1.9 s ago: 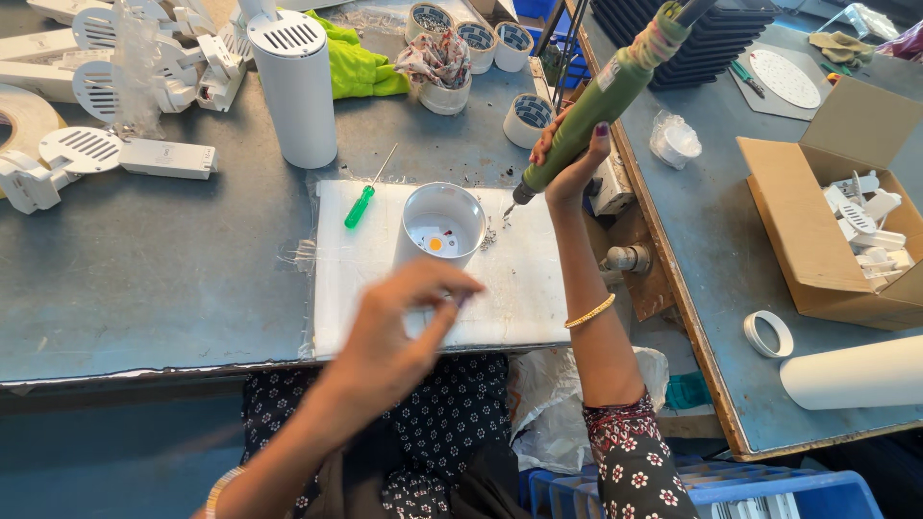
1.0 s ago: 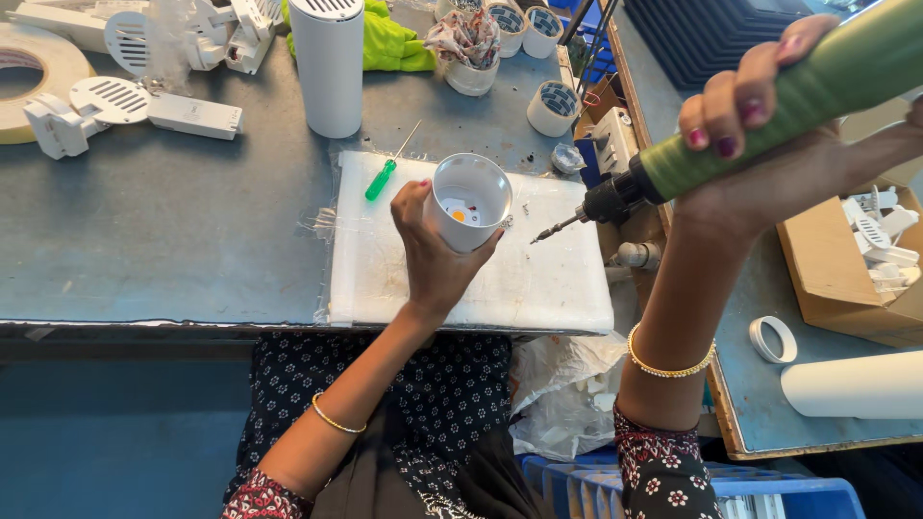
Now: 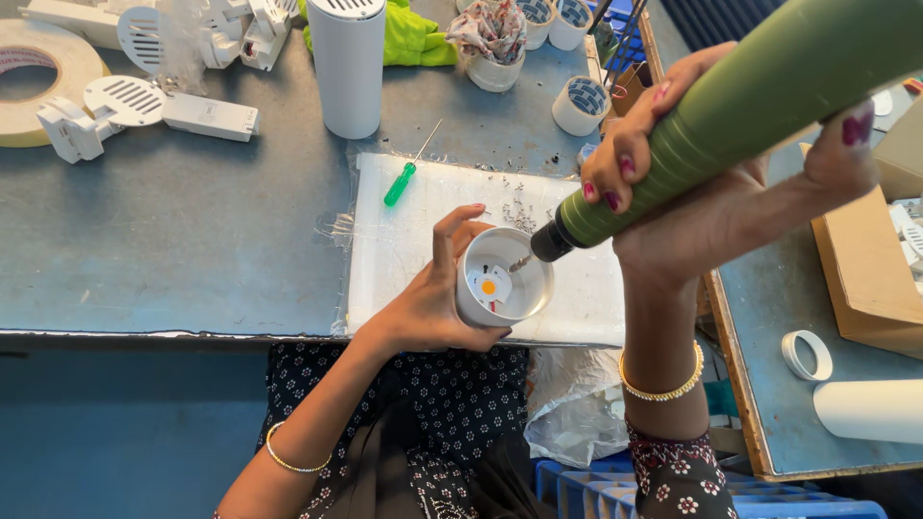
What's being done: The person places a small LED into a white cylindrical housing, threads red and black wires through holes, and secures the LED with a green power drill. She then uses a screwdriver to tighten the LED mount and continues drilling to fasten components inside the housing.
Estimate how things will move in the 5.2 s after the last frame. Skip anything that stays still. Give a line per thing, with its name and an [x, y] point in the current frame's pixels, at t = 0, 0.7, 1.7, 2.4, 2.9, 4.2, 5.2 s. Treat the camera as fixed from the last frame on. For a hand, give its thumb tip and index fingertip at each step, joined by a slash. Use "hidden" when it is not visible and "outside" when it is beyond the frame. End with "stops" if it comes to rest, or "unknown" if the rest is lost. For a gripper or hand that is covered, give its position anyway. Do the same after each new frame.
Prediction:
white cylindrical lamp housing: [502, 277] [506, 282] [515, 296] [517, 308] [514, 302] [519, 304] [522, 303]
green power drill: [721, 115] [734, 145] [728, 213] [724, 223] [717, 227] [703, 222] [706, 231]
left hand: [502, 335]/[475, 204] [516, 353]/[488, 222] [495, 294]/[509, 288] [488, 315]/[511, 292] [489, 304]/[509, 286] [499, 304]/[517, 288] [507, 306]/[523, 289]
right hand: [886, 175]/[673, 134] outside/[716, 154] [919, 259]/[731, 200] [888, 261]/[742, 201] [877, 266]/[735, 203] [890, 258]/[716, 199] [882, 265]/[715, 210]

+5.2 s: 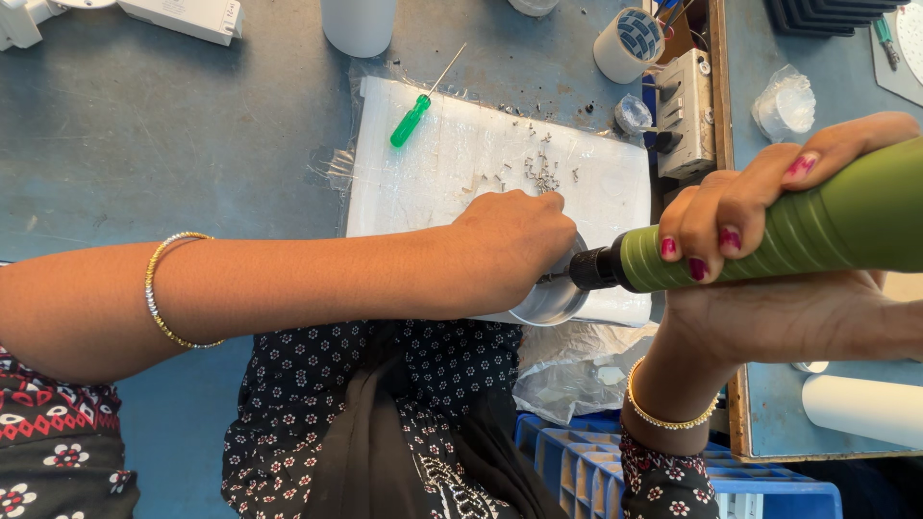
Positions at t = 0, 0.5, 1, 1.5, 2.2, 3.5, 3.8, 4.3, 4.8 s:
white cylindrical lamp housing: [539, 281] [541, 281] [543, 280] [541, 273] [527, 313] [528, 286] [518, 291] [526, 297] [531, 296]
green power drill: [779, 234] [769, 230] [763, 232] [765, 257] [797, 311] [794, 248] [788, 261] [806, 327] [797, 276]
left hand: [520, 278]/[540, 261] [525, 278]/[548, 262] [536, 281]/[552, 264] [530, 269]/[539, 253] [523, 287]/[562, 292] [492, 379]/[476, 300] [492, 357]/[471, 317] [519, 365]/[534, 297] [532, 356]/[545, 266]
right hand: outside/[796, 210] outside/[773, 224] outside/[737, 237] outside/[724, 259] outside/[721, 311] outside/[740, 257] outside/[752, 268] outside outside/[822, 265]

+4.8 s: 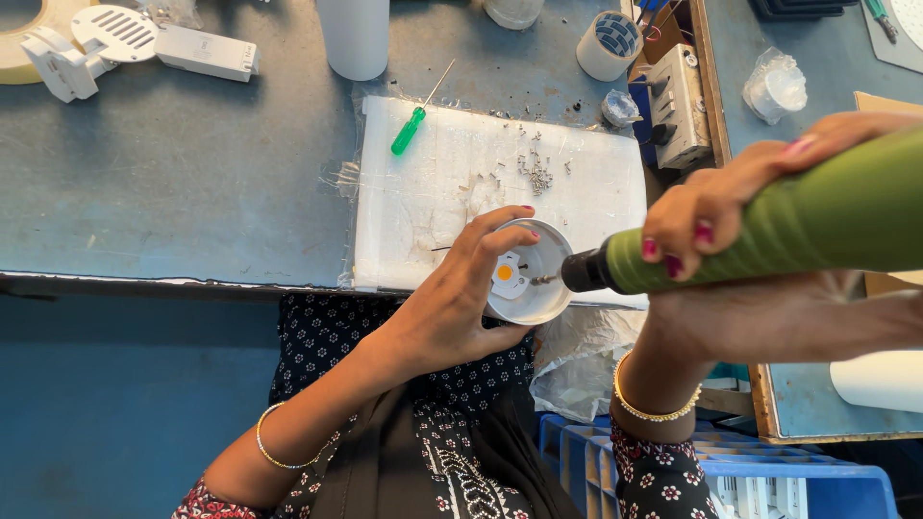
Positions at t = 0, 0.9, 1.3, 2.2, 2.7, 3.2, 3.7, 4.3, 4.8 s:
white cylindrical lamp housing: [522, 271] [522, 270] [519, 283] stops
green power drill: [764, 223] [737, 192] [811, 142] [789, 92] stops
small green screwdriver: [417, 118] [417, 118] [417, 118] [547, 28] [743, 321] [635, 274] [616, 208] [656, 285] [564, 273]
left hand: [530, 330]/[530, 239] [529, 329]/[534, 237] [526, 341]/[532, 258] [534, 355]/[539, 274] [525, 350]/[523, 273] [522, 348]/[522, 271] [525, 348]/[525, 274] [523, 340]/[516, 269] [525, 341]/[520, 256]
right hand: outside/[774, 203] outside/[723, 183] [892, 106]/[863, 18] [565, 46]/[554, 19] [883, 329]/[761, 357] [724, 248]/[685, 300] [670, 141]/[669, 218] [763, 248]/[714, 308] [615, 248]/[622, 291]

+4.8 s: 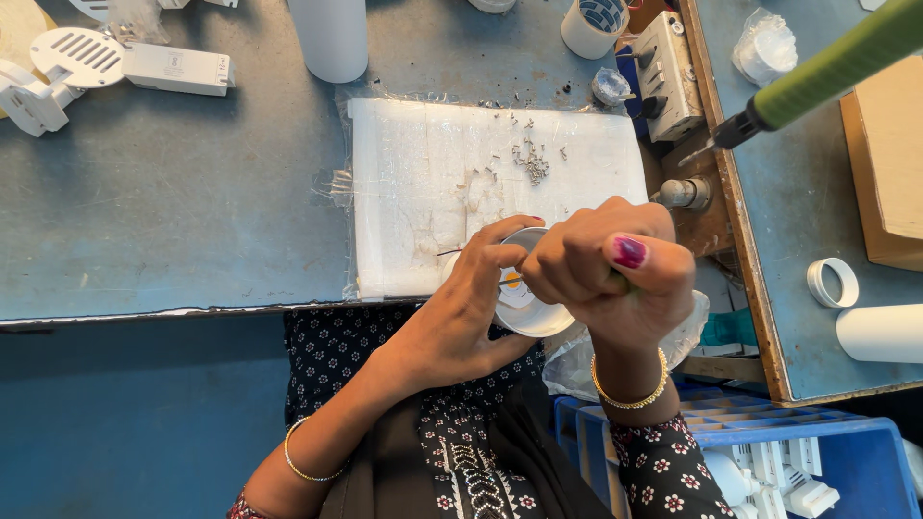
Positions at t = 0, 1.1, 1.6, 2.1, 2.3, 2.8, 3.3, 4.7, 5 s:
white cylindrical lamp housing: [529, 283] [528, 285] [526, 284] [527, 289] [526, 288] [529, 290] [524, 301] [521, 290] [522, 276]
small green screwdriver: [584, 277] [594, 285] [588, 287] [616, 289] [627, 289] [784, 311] [769, 345] [778, 333] [798, 331]
left hand: [541, 338]/[529, 255] [538, 342]/[519, 267] [538, 338]/[517, 263] [541, 340]/[520, 264] [538, 338]/[517, 267] [536, 357]/[517, 296] [509, 347]/[486, 292] [509, 353]/[487, 291] [517, 345]/[491, 278]
right hand: [632, 245]/[639, 285] [628, 278]/[639, 308] [624, 260]/[636, 308] [674, 266]/[662, 311] [692, 271]/[676, 314] outside/[831, 354] outside/[888, 402] outside/[865, 370] outside/[867, 359]

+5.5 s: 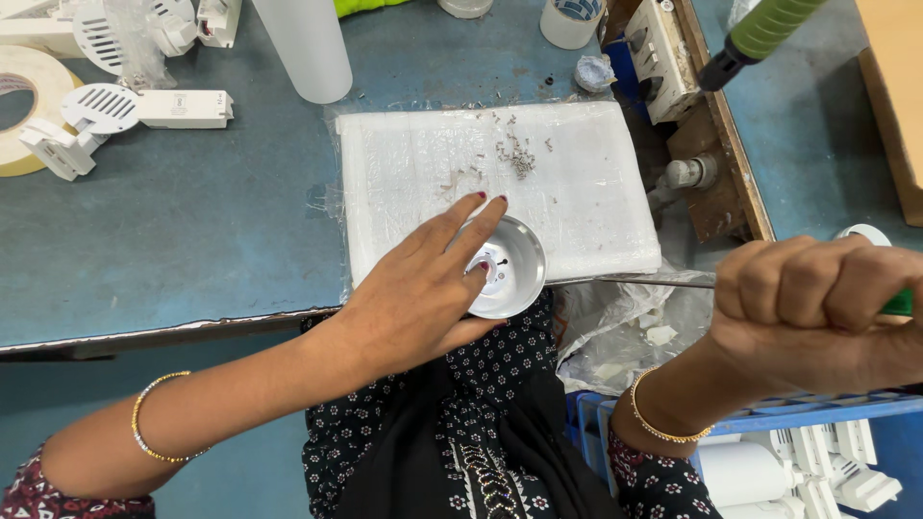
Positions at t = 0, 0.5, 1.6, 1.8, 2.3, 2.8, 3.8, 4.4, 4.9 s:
white cylindrical lamp housing: [498, 268] [497, 268] [494, 266] [498, 274] [502, 278] [505, 281] [507, 283] [502, 288] [501, 292]
small green screwdriver: [786, 293] [786, 282] [706, 278] [701, 278] [794, 308] [615, 272] [618, 259] [568, 288] [564, 282]
left hand: [493, 331]/[472, 272] [496, 333]/[468, 274] [495, 329]/[467, 265] [498, 335]/[466, 273] [498, 341]/[477, 270] [497, 340]/[471, 282] [507, 340]/[498, 244] [511, 347]/[505, 256] [512, 347]/[503, 260]
right hand: outside/[854, 314] outside/[843, 309] [793, 249]/[742, 293] [784, 248]/[738, 292] outside/[850, 355] [698, 246]/[668, 291] [701, 212]/[657, 270] [634, 267]/[618, 304] [626, 238]/[615, 292]

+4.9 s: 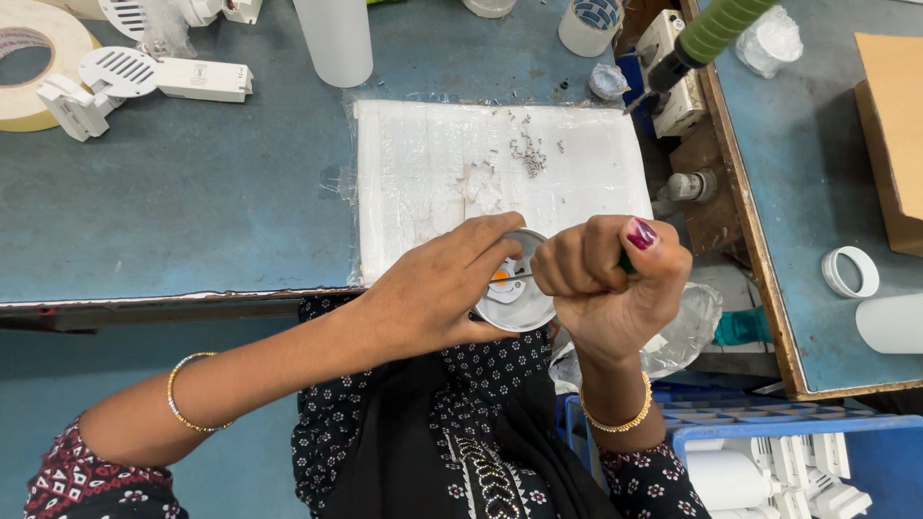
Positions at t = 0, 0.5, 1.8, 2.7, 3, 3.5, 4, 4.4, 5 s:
white cylindrical lamp housing: [512, 281] [513, 271] [512, 270] [505, 278] [497, 263] [505, 273] [513, 262] [510, 254] [513, 246]
green power drill: [717, 26] [717, 26] [717, 26] [717, 26] [717, 26] [717, 26] [761, 64] [798, 96] [628, 54]
small green screwdriver: [584, 268] [631, 272] [614, 176] [575, 173] stops
left hand: [518, 335]/[516, 250] [509, 336]/[491, 280] [495, 341]/[491, 277] [476, 291]/[500, 254] [473, 273]/[497, 244] [483, 266]/[502, 248] [490, 262]/[505, 240] [490, 267]/[504, 231] [497, 243]/[507, 224]
right hand: [644, 231]/[626, 285] [732, 244]/[672, 290] [630, 193]/[625, 190] [473, 332]/[477, 277] [474, 325]/[478, 276] [494, 297]/[497, 257] unknown

